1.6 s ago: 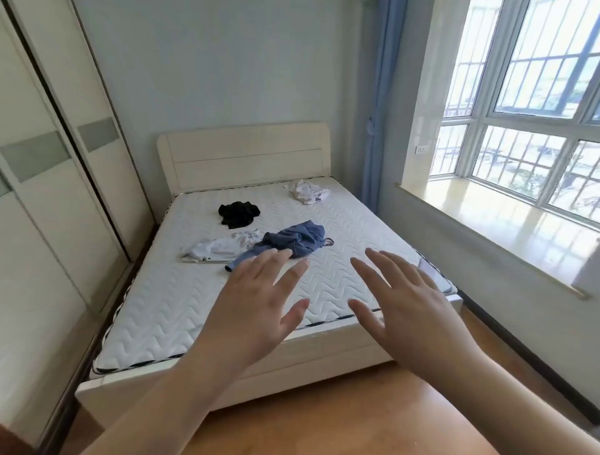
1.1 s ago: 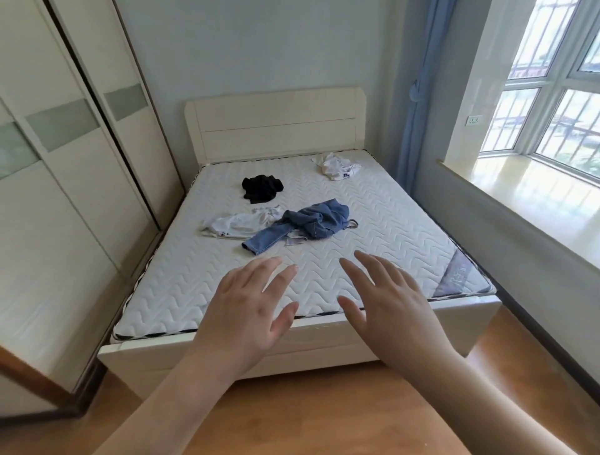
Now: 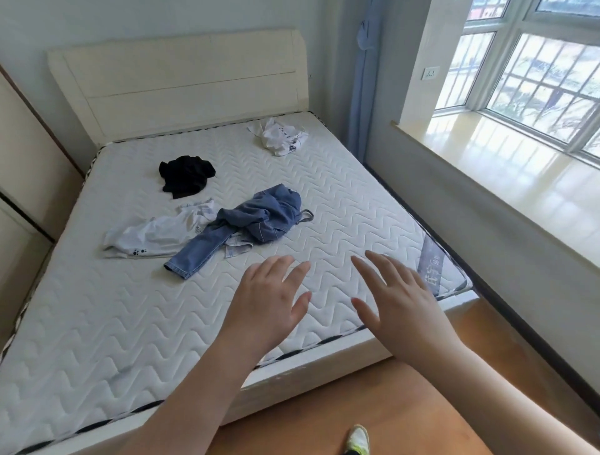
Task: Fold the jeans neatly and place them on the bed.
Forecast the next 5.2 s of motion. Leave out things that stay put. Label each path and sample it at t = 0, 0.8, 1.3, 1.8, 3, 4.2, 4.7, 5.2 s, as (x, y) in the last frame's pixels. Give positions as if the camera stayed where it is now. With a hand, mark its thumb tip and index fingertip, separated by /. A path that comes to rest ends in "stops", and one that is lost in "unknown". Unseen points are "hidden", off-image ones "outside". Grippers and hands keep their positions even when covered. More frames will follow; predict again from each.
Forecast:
blue drawstring jeans: (257, 218) (257, 218) (257, 218) (257, 218) (264, 208) (296, 215) (288, 217) (277, 241)
left hand: (303, 295)/(301, 268) (270, 239)/(265, 218) (270, 205)/(271, 196) (289, 223)/(286, 209) (274, 215)/(275, 216) (282, 204)/(274, 197) (295, 228)/(293, 216) (280, 256)/(293, 250)
right hand: (355, 300)/(357, 259) (301, 217)/(297, 196) (303, 189)/(303, 171) (304, 205)/(300, 191) (288, 229)/(291, 205) (322, 196)/(315, 206) (313, 208)/(309, 211) (288, 237)/(288, 239)

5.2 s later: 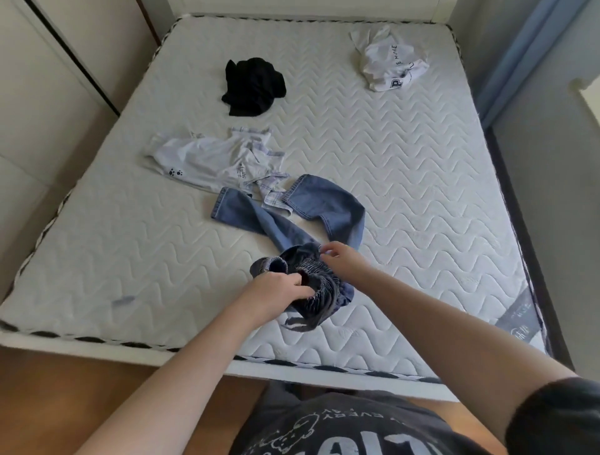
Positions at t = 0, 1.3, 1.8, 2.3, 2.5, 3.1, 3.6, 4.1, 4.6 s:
blue drawstring jeans: (306, 253) (306, 272) (313, 264) (322, 249) (322, 235) (328, 77) outside outside outside
left hand: (293, 292)/(316, 287) (281, 289)/(280, 281) (267, 245)/(256, 239) (266, 210)/(261, 196) (269, 172)/(263, 164) outside unknown
right hand: (321, 256)/(321, 254) (344, 306)/(335, 297) (388, 243)/(390, 237) (410, 231)/(416, 231) (417, 228)/(435, 223) outside unknown

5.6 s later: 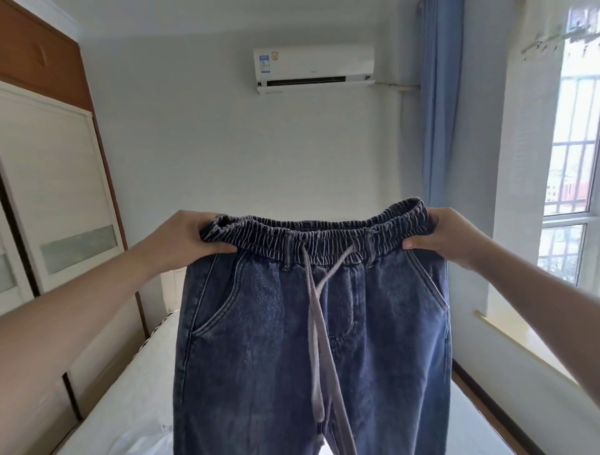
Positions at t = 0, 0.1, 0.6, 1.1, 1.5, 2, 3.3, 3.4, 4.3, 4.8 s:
blue drawstring jeans: (314, 352) (317, 348) (334, 344) (327, 345) (326, 352) (321, 363) outside outside outside (468, 442)
left hand: (239, 248)/(244, 229) (234, 240)/(238, 236) (257, 231)/(262, 240) (308, 224)/(309, 252) (325, 249)/(313, 249) (288, 262)/(300, 266) (308, 374)/(309, 352) (315, 390)/(319, 362) (325, 385)/(322, 351) (334, 413)/(319, 391)
right hand: (397, 248)/(396, 233) (396, 245)/(396, 231) (372, 223)/(369, 241) (342, 220)/(323, 246) (348, 243)/(320, 235) (343, 271)/(336, 270) (380, 398)/(364, 406) (398, 433)/(386, 445) (484, 430)/(456, 428) (534, 332)/(526, 347)

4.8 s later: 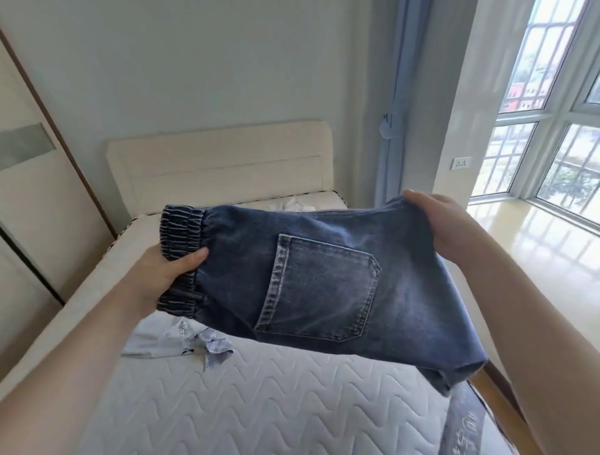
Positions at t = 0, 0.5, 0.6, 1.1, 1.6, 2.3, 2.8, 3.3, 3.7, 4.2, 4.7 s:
blue drawstring jeans: (352, 286) (336, 395) (328, 406) (291, 441) outside outside outside outside outside outside outside
left hand: (210, 255)/(209, 245) (216, 424)/(214, 417) (204, 446)/(204, 439) outside outside outside (150, 450)/(161, 439) outside/(252, 448) outside (243, 411)/(258, 426) (139, 427)/(156, 441)
right hand: (398, 193)/(391, 206) (341, 336)/(347, 349) (329, 356)/(334, 359) (268, 389)/(265, 383) (166, 422)/(163, 415) (157, 408)/(162, 395) (244, 432)/(247, 427) (326, 440)/(340, 429) (324, 449)/(342, 445) (256, 451)/(251, 430) (150, 442)/(161, 434)

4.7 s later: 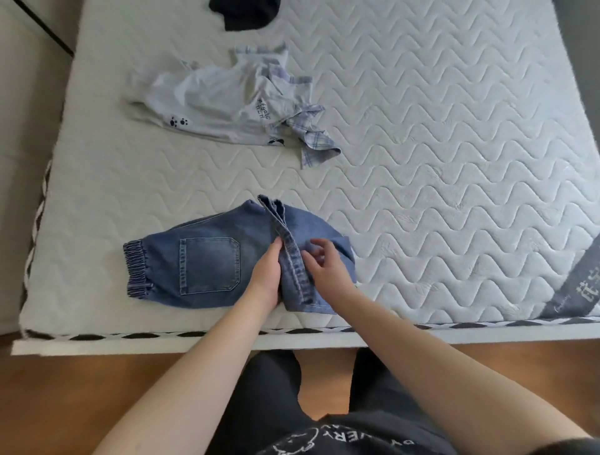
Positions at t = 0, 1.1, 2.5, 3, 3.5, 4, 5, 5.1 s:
blue drawstring jeans: (246, 258) (236, 264) (349, 256) (340, 258) (337, 266) (338, 261) (390, 275) (395, 271)
left hand: (284, 237)/(304, 250) (233, 215)/(230, 188) (533, 195)/(519, 193) (531, 209)/(553, 183) (502, 225)/(498, 207) (545, 191)/(548, 187) (535, 214)/(526, 206) (525, 217)/(521, 213)
right hand: (305, 254)/(308, 245) (293, 220)/(278, 223) (535, 314)/(555, 264) (511, 288)/(521, 284) (547, 318)/(552, 330) (571, 321)/(593, 361) (546, 293)/(550, 298) (538, 291)/(544, 297)

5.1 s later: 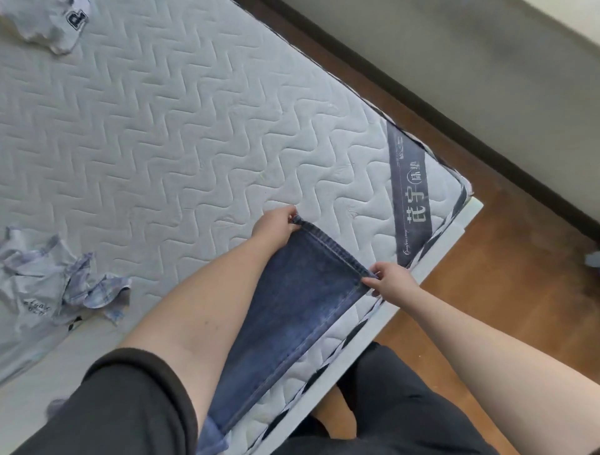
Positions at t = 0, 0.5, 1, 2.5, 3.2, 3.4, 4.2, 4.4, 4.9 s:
blue drawstring jeans: (262, 342) (271, 331) (260, 350) (246, 362) (223, 367) (223, 367) (220, 372) (209, 377) (194, 398)
left hand: (299, 227)/(294, 225) (302, 218)/(305, 213) (277, 260)/(264, 254) (231, 284)/(231, 283) (109, 449)/(86, 453) outside outside outside outside
right hand: (361, 280)/(367, 283) (362, 263)/(360, 263) (348, 264)/(365, 257) (306, 222)/(305, 208) (194, 397)/(183, 380) (172, 417)/(158, 396) outside/(73, 453) outside outside

